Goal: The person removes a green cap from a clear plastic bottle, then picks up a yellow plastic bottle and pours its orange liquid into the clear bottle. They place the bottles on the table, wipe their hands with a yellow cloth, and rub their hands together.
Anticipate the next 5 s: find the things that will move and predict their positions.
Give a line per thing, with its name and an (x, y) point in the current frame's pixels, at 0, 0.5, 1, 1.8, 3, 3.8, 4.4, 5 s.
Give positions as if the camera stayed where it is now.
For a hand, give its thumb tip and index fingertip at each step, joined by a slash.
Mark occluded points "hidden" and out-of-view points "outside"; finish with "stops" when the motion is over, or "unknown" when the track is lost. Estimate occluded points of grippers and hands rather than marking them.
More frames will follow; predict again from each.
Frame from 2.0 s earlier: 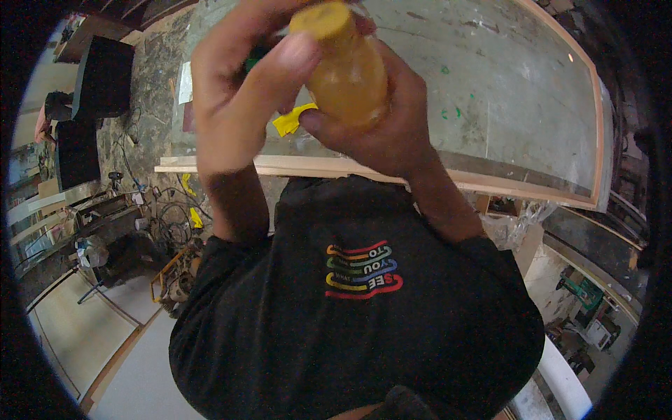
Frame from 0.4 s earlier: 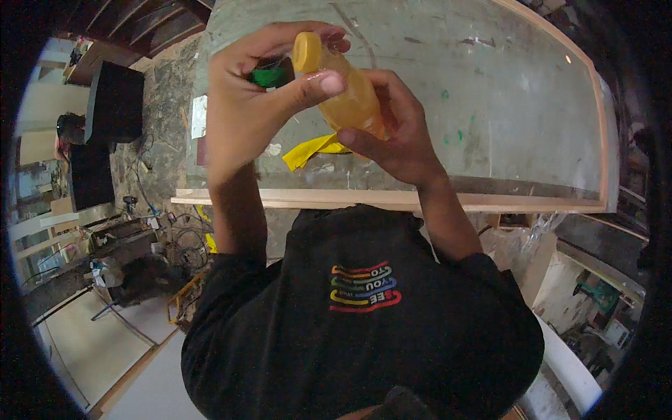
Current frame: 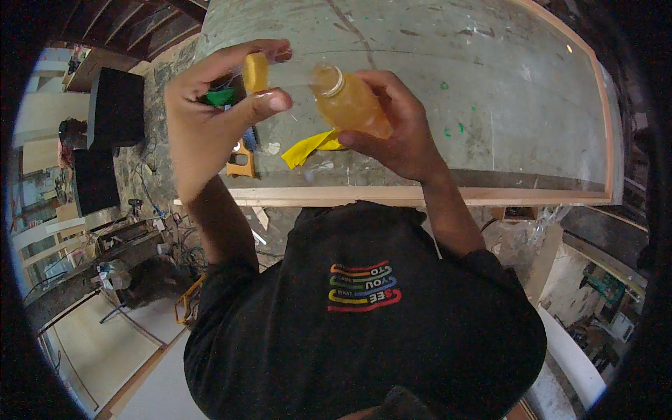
yellow plastic bottle of orange liquid: (352, 104) (404, 89) (437, 84) (445, 92) stops
yellow bottle cap: (255, 72) (216, 110) (198, 140) (215, 144) (290, 141) (375, 94) (352, 89) (350, 89)
green bottle cap: (220, 97) (193, 130) (180, 158) (200, 159) (273, 154) (240, 146) (268, 168) (261, 164)
left hand: (288, 99)/(277, 48) (236, 121)/(224, 93) (212, 148)/(201, 123) (237, 151)/(224, 123) (308, 159)/(295, 119) (273, 148)/(256, 115) (297, 169)/(280, 138) (248, 174)/(270, 118)
right hand: (338, 140)/(349, 83) (394, 104)/(410, 71) (431, 92)/(446, 71) (437, 97)/(462, 84) (299, 148)/(300, 115) (376, 102)/(382, 77) (364, 94)/(364, 75) (325, 157)/(326, 137)

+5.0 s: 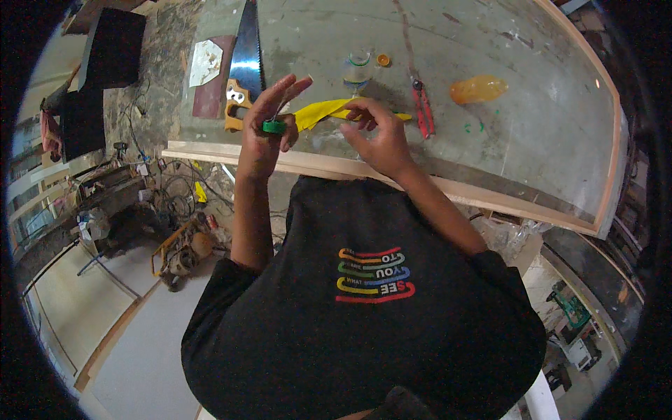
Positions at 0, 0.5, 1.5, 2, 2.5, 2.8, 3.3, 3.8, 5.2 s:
yellow plastic bottle of orange liquid: (478, 89) (478, 89) (478, 89) (478, 89) (478, 89) (478, 89) (478, 89) (478, 89) (487, 22)
green bottle cap: (274, 127) (299, 131) (479, 119) (466, 122) (457, 127) (457, 126) (454, 128) stops
clear plastic bottle with green neck ring: (358, 71) (358, 71) (358, 71) (358, 71) (358, 71) (358, 71) (358, 71) (358, 71) (380, 101)
left hand: (262, 142)/(290, 75) (258, 134)/(305, 72) (231, 102)/(218, 84) (274, 114)/(260, 88) (317, 155)/(305, 92) (344, 293)/(413, 134) (360, 317)/(456, 165) (322, 140)/(294, 83) (395, 129)/(355, 22)
right hand: (344, 129)/(348, 107) (304, 152)/(320, 115) (471, 122)/(491, 113) (459, 129)/(470, 117) (450, 136)/(457, 118) (450, 130)/(458, 115) (449, 125)/(454, 117) (461, 108)/(491, 114) (506, 18)/outside

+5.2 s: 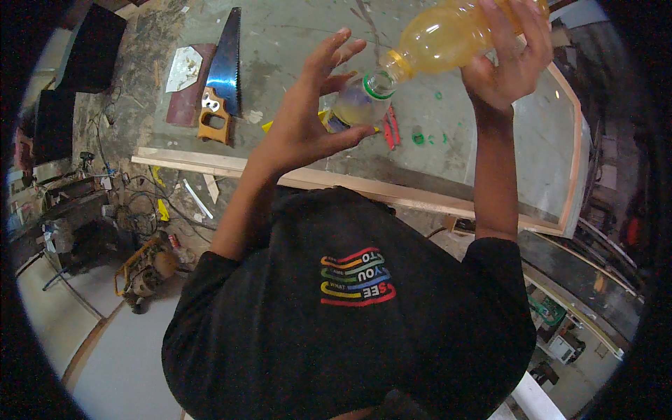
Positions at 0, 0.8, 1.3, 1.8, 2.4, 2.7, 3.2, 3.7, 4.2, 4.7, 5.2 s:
yellow plastic bottle of orange liquid: (458, 34) (486, 37) (488, 37) (497, 35) (501, 33) (495, 33) (501, 39) (507, 40) (524, 43) (545, 52) (552, 56)
clear plastic bottle with green neck ring: (359, 103) (367, 113) (370, 116) (372, 118) (375, 119) (373, 119) (370, 118) (370, 117) (371, 118) stops
left hand: (371, 130)/(346, 30) (374, 154)/(360, 46) (376, 149)/(365, 45) (378, 158)/(368, 46) (376, 157)/(366, 46) (376, 156)/(365, 44) (374, 152)/(366, 45) (374, 152)/(366, 47) (373, 154)/(370, 50) (376, 149)/(376, 50) (376, 151)/(380, 52)
right hand: (473, 32)/(490, 2) (509, 25)/(518, 9) (505, 26)/(525, 10) (492, 18)/outside (491, 16)/(544, 0) (484, 14)/outside (484, 21)/(545, 7) (490, 21)/(547, 8) (507, 18)/(569, 15) (536, 34)/(594, 34) (551, 42)/(606, 47)

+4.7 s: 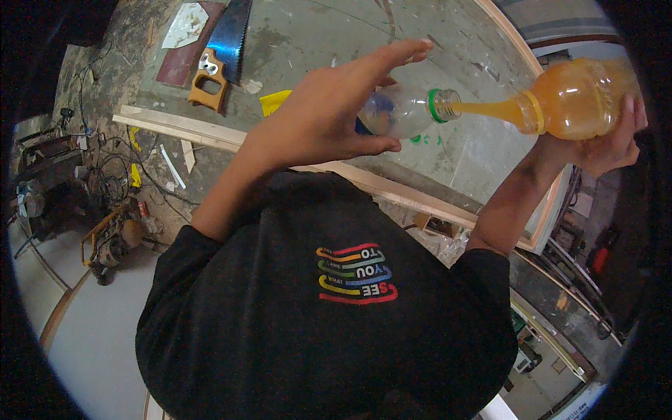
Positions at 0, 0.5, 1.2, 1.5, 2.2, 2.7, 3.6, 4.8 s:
yellow plastic bottle of orange liquid: (580, 99) (583, 103) (581, 107) (580, 107) (577, 107) (574, 110) (573, 112) (575, 117)
clear plastic bottle with green neck ring: (401, 111) (402, 114) (402, 116) (402, 116) (404, 118) (405, 119) (406, 121) (411, 123)
right hand: (574, 80)/(622, 98) (584, 91)/(628, 110) (578, 110)/(626, 110) (584, 113)/(628, 109) (576, 112)/(620, 105) (569, 95)/(618, 105) (570, 85)/(620, 107) (575, 90)/(620, 116)

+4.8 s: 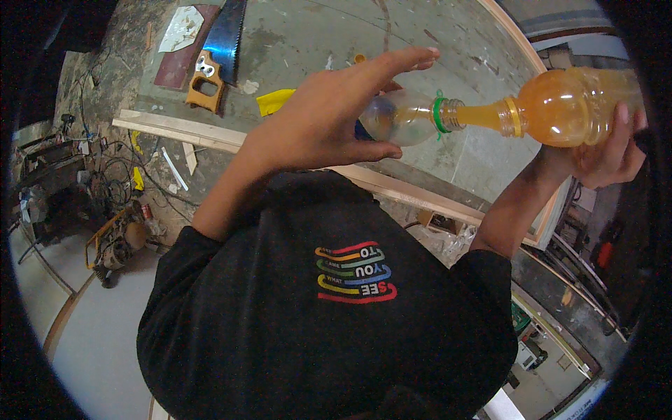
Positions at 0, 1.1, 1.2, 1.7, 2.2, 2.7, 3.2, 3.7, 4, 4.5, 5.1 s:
yellow plastic bottle of orange liquid: (574, 107) (537, 102) (537, 102) (538, 107) (529, 107) (505, 109) (489, 113) (530, 123) (518, 124) (493, 111) (439, 91)
clear plastic bottle with green neck ring: (404, 118) (400, 116) (398, 116) (389, 113) (393, 116) (394, 119) (387, 113) (327, 66) (282, 44) (209, 27) (234, 36)
left hand: (392, 150)/(430, 54) (389, 147)/(422, 62) (388, 146)/(421, 62) (379, 139)/(410, 66) (383, 142)/(413, 66) (386, 145)/(415, 69) (382, 141)/(407, 61) (324, 83)/(344, 35) (278, 59)/(294, 11) (213, 44)/outside (253, 52)/outside
right hand: (574, 79)/(621, 104) (512, 80)/(568, 89) (512, 82)/(570, 90) (514, 100)/(570, 93) (503, 95)/(557, 92) (482, 101)/(533, 91) (470, 105)/(518, 96) (505, 107)/(542, 111) (488, 112)/(524, 109) (466, 116)/(486, 102) (419, 91)/(444, 84)

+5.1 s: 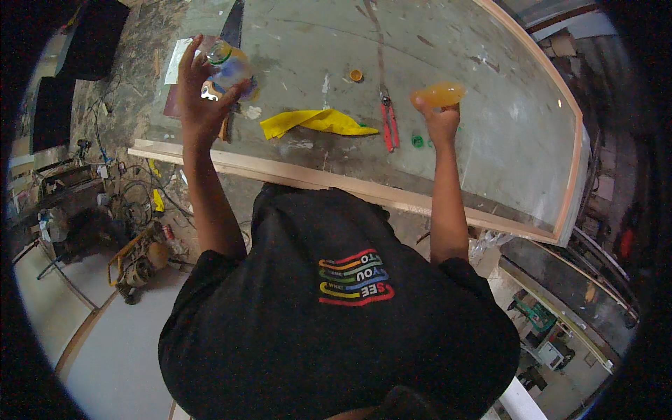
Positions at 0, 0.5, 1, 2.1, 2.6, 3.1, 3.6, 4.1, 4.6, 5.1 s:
yellow plastic bottle of orange liquid: (438, 97) (440, 95) (440, 95) (436, 95) (439, 94) (441, 99) (404, 114) (388, 155) (385, 121) (380, 142)
yellow bottle cap: (356, 76) (358, 76) (391, 74) (459, 89) (461, 86) (476, 95) (483, 100) (482, 158) (447, 127) (459, 148)
clear plastic bottle with green neck ring: (228, 69) (281, 62) (288, 71) (284, 79) (286, 76) (285, 87) (313, 84) stops
left hand: (247, 82)/(204, 37) (295, 78)/(260, 35) (301, 88)/(270, 47) (295, 94)/(267, 56) (298, 93)/(270, 56) (292, 107)/(256, 74) (363, 122)/(351, 61) (362, 123)/(381, 86) (381, 115)/(364, 47) (361, 93)/(382, 76)
right hand: (418, 100)/(443, 89) (352, 100)/(364, 74) (386, 81)/(392, 75) (440, 85)/(458, 83) (437, 82)/(459, 83) (430, 85)/(471, 87) (405, 134)/(454, 74) (425, 183)/(450, 117) (415, 113)/(433, 124) (415, 170)/(440, 127)

